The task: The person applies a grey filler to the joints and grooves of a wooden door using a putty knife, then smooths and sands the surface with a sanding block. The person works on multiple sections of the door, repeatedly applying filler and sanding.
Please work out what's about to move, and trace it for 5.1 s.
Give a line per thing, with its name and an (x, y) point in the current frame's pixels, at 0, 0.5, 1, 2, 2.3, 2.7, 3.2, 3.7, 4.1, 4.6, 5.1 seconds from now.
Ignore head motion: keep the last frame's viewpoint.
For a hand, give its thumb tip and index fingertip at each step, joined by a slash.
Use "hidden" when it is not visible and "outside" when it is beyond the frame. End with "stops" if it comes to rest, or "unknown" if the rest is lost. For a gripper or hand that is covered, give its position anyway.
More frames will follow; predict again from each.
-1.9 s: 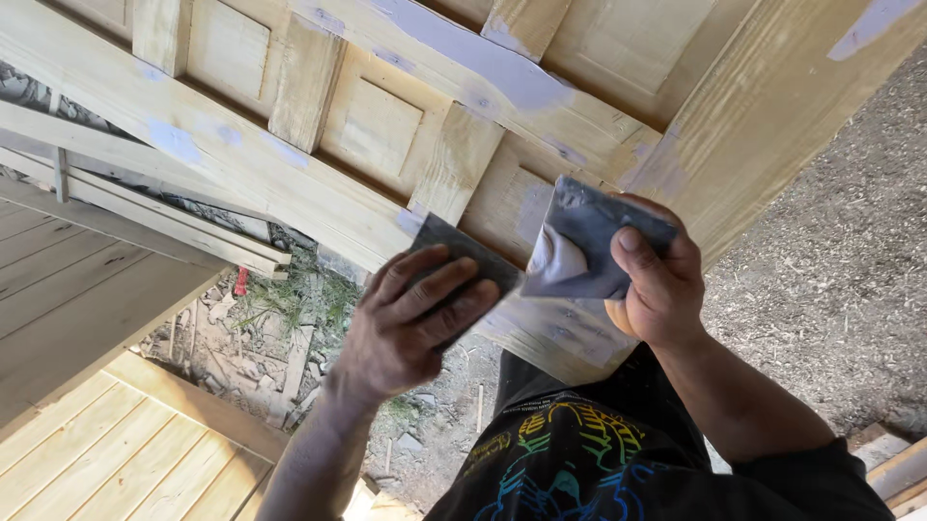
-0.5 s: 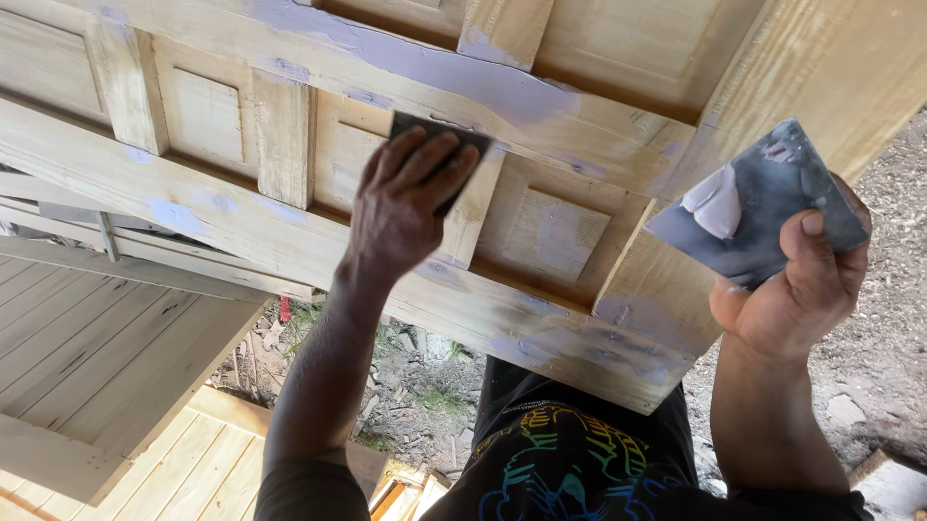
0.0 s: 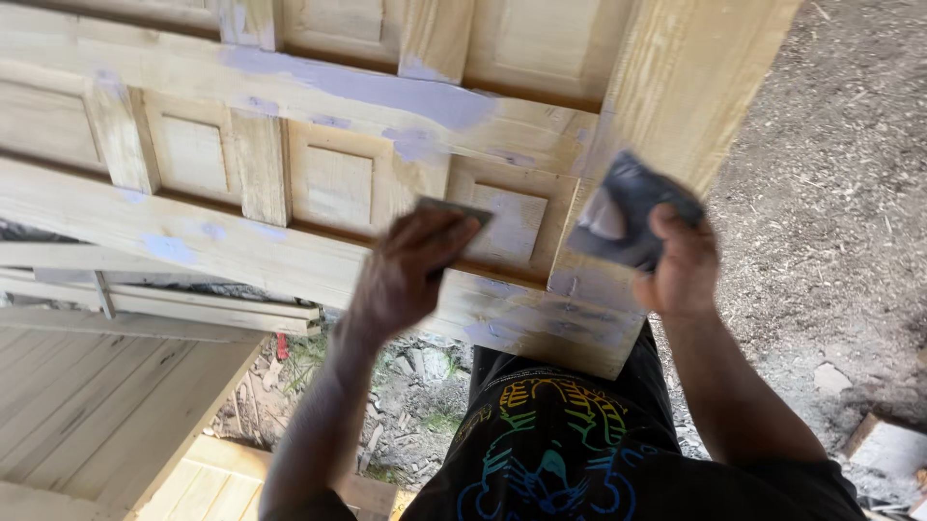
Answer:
small dark metal scraper blade: (449, 229) (380, 361) (360, 461) (412, 472) (498, 392) (557, 272) (548, 281) (578, 329) (597, 342) outside (12, 517)
wide steel scraper plate with filler: (632, 217) (483, 352) (368, 392) (531, 467) (623, 428) (715, 401) (728, 398) (759, 433) (771, 422) (333, 424) (84, 464)
left hand: (459, 238)/(484, 217) (404, 372)/(412, 365) (369, 459)/(383, 453) (405, 479)/(427, 494) (490, 401)/(525, 411) (529, 288)/(569, 299) (524, 299)/(575, 293) (560, 355)/(604, 340) (590, 358)/(625, 351) outside (47, 510)/(16, 505)
right hand: (661, 205)/(659, 174) (501, 339)/(487, 308) (388, 384)/(378, 352) (545, 500)/(561, 470) (649, 458)/(646, 431) (731, 442)/(736, 422) (745, 438)/(745, 421) (786, 469)/(793, 442) (784, 459)/(797, 436) (350, 438)/(323, 399) (87, 454)/(59, 437)

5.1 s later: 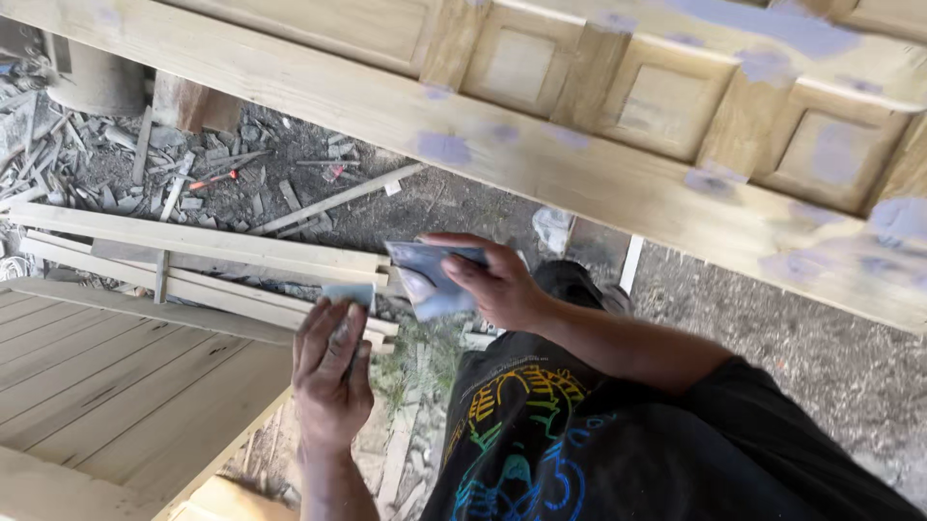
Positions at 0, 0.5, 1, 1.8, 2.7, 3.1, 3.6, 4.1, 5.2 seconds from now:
small dark metal scraper blade: (345, 318) (332, 199) (303, 43) outside outside outside outside outside outside
wide steel scraper plate with filler: (435, 278) (367, 129) (393, 24) outside (567, 48) (572, 28) (526, 15) outside outside
left hand: (366, 329)/(368, 299) (346, 224)/(354, 195) (333, 67)/(331, 28) outside outside outside outside outside outside
right hand: (446, 264)/(424, 239) (389, 111)/(376, 85) outside outside (570, 59)/(594, 63) (572, 38)/(598, 35) (536, 22)/(554, 19) outside outside

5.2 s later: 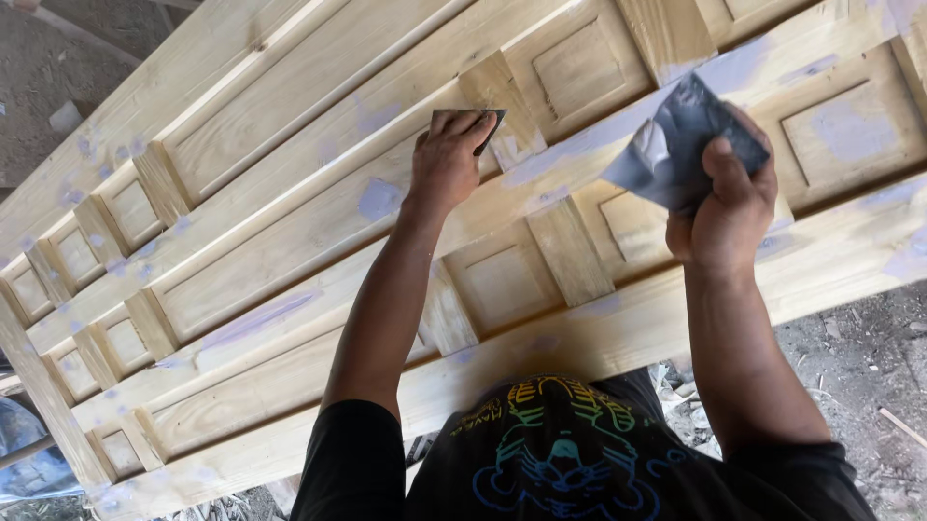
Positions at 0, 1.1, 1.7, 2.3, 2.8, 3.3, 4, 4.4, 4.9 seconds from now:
small dark metal scraper blade: (469, 130) (466, 72) (372, 326) outside outside outside outside (129, 433) (135, 389)
wide steel scraper plate with filler: (684, 149) (668, 145) (465, 246) outside (237, 517) (153, 405) (119, 403) (154, 374) (203, 311)
left hand: (471, 154)/(492, 119) (456, 94)/(474, 64) unknown
right hand: (716, 145)/(724, 112) (694, 141)/(697, 118) (481, 231)/(464, 207) outside (223, 510)/(222, 494) (145, 397)/(138, 378) (119, 398)/(122, 393) (152, 368)/(158, 350) (204, 306)/(205, 304)

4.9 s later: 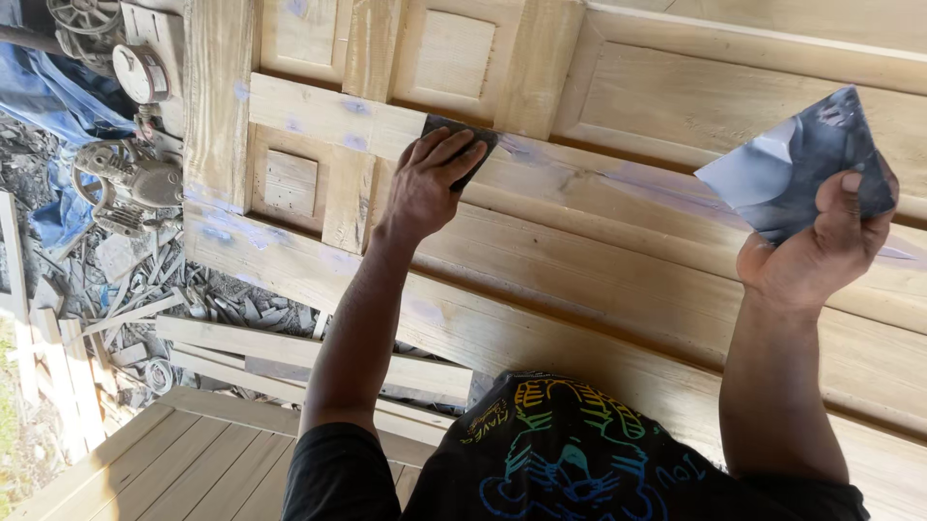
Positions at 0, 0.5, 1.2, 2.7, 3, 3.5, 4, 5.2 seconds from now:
small dark metal scraper blade: (456, 151) (464, 159) (486, 167) hidden (425, 151) (456, 164) (460, 166) (553, 201)
wide steel scraper plate with filler: (797, 166) (722, 197) (719, 204) (706, 227) (666, 236) (672, 233) (685, 239) (730, 280)
left hand: (460, 175)/(481, 145) (463, 186)/(486, 154) (484, 194)/(513, 168) (388, 114)/(423, 108) (421, 163)/(463, 133) (454, 183)/(479, 151) (463, 191)/(484, 161) (543, 216)/(573, 185)
right hand: (850, 172)/(845, 167) (769, 200)/(769, 190) (756, 212)/(763, 195) (743, 228)/(745, 212) (704, 233)/(705, 210) (705, 228)/(707, 207) (726, 239)/(726, 219) (766, 280)/(765, 264)

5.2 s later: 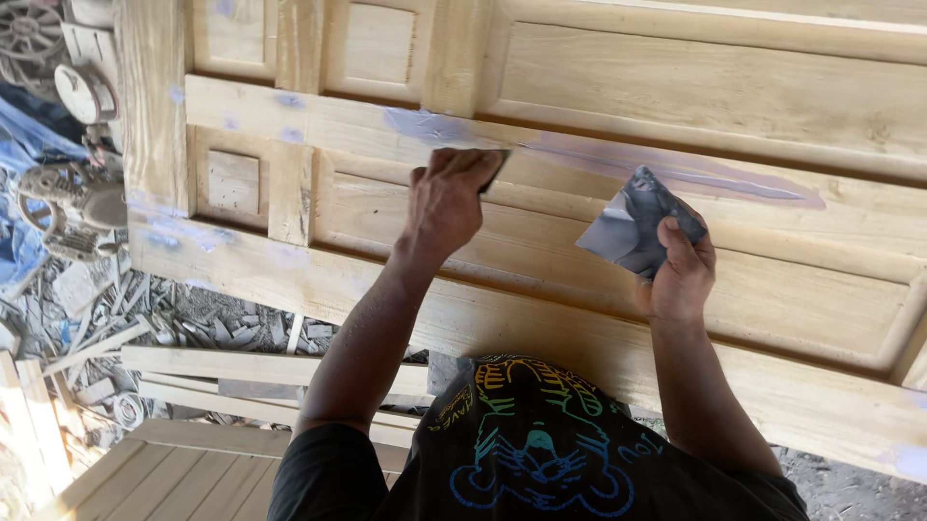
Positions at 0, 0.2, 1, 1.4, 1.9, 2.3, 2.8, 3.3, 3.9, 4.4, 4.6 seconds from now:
small dark metal scraper blade: (478, 166) (499, 167) (498, 201) (562, 375) (552, 410) (828, 489) outside (672, 343) (517, 338) (364, 333) (370, 318)
wide steel scraper plate with filler: (640, 224) (637, 227) (636, 236) (609, 306) (645, 384) (865, 349) outside (877, 327) (628, 227) (418, 286) (459, 278)
left hand: (471, 181)/(494, 150) (502, 188)/(529, 154) (488, 221)/(527, 190) (546, 396)/(577, 396) (529, 418)/(573, 413) (791, 481)/(900, 500) outside (667, 371)/(762, 353) (510, 348)/(543, 322) (394, 360)/(370, 345) (384, 337)/(379, 316)
right hand: (669, 220)/(668, 206) (669, 219)/(668, 213) (667, 231)/(660, 198) (632, 314)/(603, 274) (673, 390)/(671, 343) (913, 360)/(898, 308) outside outside (654, 229)/(650, 188) (433, 266)/(407, 236) (486, 255)/(465, 228)

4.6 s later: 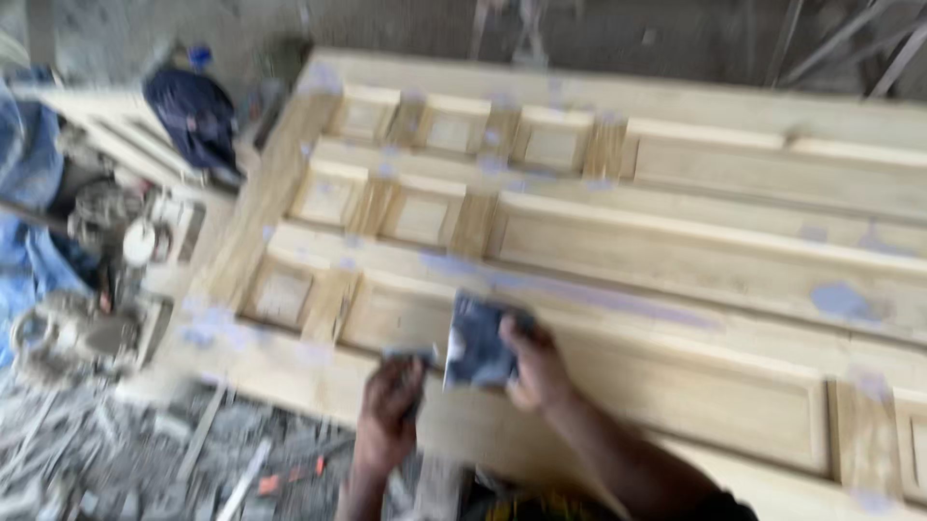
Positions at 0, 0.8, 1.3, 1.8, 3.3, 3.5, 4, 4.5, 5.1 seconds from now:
small dark metal scraper blade: (411, 373) (275, 364) (263, 287) (275, 290) (259, 315) (282, 294) (224, 300) (210, 403) (289, 407)
wide steel scraper plate with filler: (485, 340) (390, 327) (410, 381) (408, 378) (429, 373) (430, 372) (387, 385) (283, 388) (338, 367)
left hand: (415, 398)/(422, 366) (271, 373)/(294, 350) (263, 294)/(268, 281) (272, 302)/(280, 285) (244, 317)/(266, 311) (267, 295)/(287, 293) (217, 305)/(236, 297) (218, 430)/(205, 401) (282, 426)/(297, 397)
right hand: (508, 320)/(491, 307) (401, 328)/(409, 314) (426, 371)/(423, 361) (422, 369)/(418, 358) (442, 375)/(449, 361) (440, 376)/(451, 361) (394, 385)/(406, 367) (295, 379)/(301, 358) (349, 364)/(359, 350)

